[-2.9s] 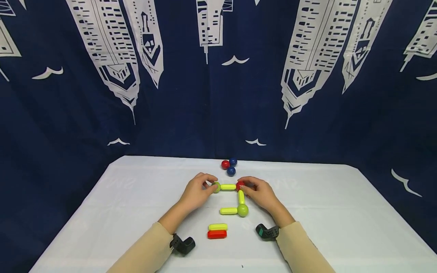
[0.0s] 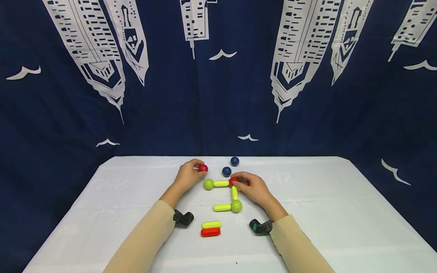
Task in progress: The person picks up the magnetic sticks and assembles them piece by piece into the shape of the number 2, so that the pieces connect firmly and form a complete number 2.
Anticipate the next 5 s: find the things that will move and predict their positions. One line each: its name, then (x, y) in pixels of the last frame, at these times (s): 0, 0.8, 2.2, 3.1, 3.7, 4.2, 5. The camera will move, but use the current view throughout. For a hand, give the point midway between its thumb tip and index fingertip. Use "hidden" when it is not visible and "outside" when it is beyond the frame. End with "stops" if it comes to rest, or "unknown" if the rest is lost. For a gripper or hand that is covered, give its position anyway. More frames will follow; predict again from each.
red magnetic ball: (203, 169) (206, 201) (208, 206) stops
left hand: (210, 168) (213, 201) (216, 207) (217, 202) (216, 200) (205, 201) (212, 226)
right hand: (237, 180) (237, 180) (238, 206) stops

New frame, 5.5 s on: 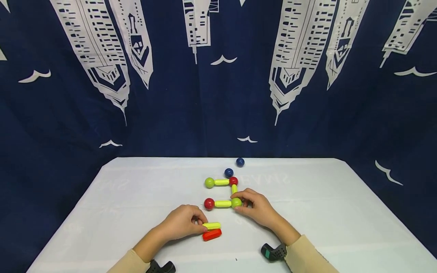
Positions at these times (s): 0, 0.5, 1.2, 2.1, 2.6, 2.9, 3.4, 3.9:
yellow magnetic stick: (212, 226) (209, 223) (202, 213) (209, 216) stops
left hand: (212, 228) (209, 227) (203, 221) (213, 226) (213, 226) (213, 226) (216, 223) (213, 215)

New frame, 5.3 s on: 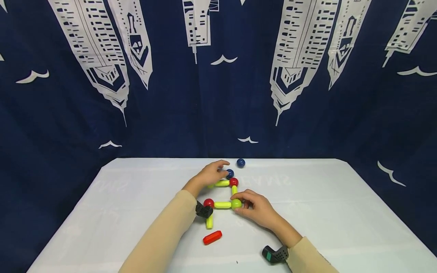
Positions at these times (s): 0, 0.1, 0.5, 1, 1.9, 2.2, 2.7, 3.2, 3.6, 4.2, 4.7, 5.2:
blue magnetic ball: (229, 174) (229, 174) (230, 173) (229, 174) (208, 174) (200, 202) (201, 217) (203, 220) (204, 225) (204, 226) (205, 226) (205, 230)
left hand: (233, 168) (235, 169) (236, 171) (236, 174) (214, 174) (207, 202) (208, 217) (210, 220) (211, 225) (213, 226) stops

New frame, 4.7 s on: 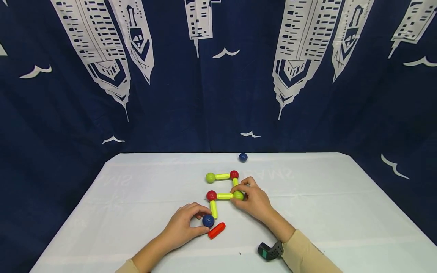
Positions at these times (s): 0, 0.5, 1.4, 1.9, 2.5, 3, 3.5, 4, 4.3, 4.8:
right hand: (236, 198) (238, 193) (214, 194) (215, 195) (214, 194) (217, 193) (230, 218) (229, 228) (226, 229) (235, 228)

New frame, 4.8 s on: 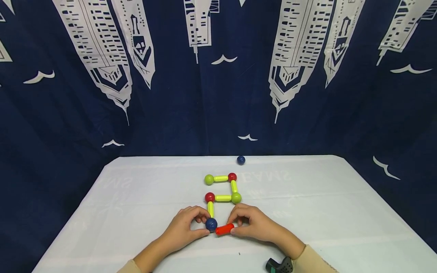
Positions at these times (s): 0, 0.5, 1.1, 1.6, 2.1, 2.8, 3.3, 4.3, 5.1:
blue magnetic ball: (241, 160) (241, 160) (241, 160) (241, 160) (241, 160) (241, 160) (241, 160) (243, 185) (241, 223)
right hand: (234, 228) (238, 224) (237, 225) (237, 225) (239, 213) (250, 160) (245, 160) (246, 186) (245, 224)

